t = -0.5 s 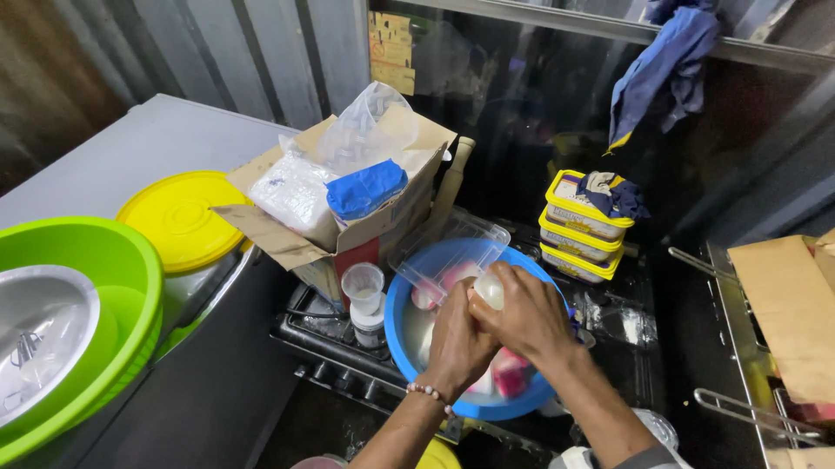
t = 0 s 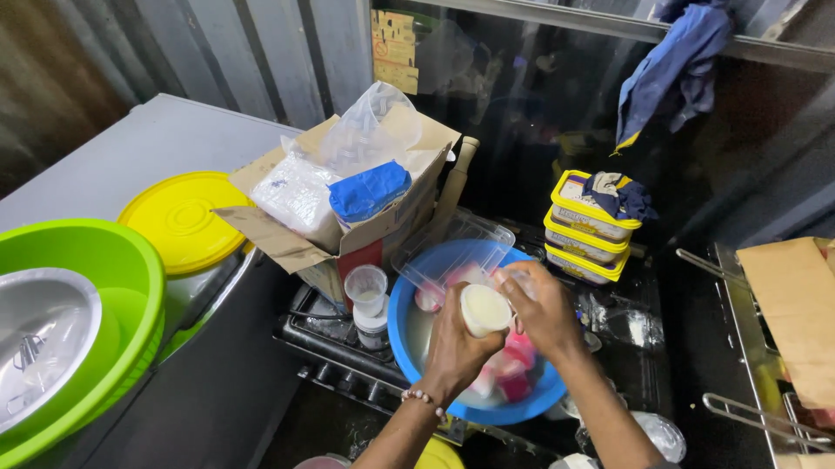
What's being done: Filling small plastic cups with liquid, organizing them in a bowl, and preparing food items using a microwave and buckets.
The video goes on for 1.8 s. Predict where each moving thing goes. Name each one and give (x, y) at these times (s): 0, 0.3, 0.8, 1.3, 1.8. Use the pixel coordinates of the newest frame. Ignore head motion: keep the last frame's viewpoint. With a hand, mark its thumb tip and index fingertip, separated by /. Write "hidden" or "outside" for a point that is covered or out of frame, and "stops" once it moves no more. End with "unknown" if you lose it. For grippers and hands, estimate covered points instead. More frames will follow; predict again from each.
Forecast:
small plastic cup with white contents: (484, 310) (469, 319) (456, 321) (463, 328) (477, 338)
clear round plastic lid: (517, 284) (550, 310) (667, 413) (652, 429) (652, 429)
left hand: (504, 333)/(476, 296) (493, 344)/(464, 299) (484, 345)/(449, 297) (489, 352)/(456, 308) (492, 365)/(482, 319)
right hand: (501, 276)/(501, 276) (575, 284)/(546, 293) (674, 416)/(669, 405) (669, 429)/(689, 425) (502, 361)/(495, 335)

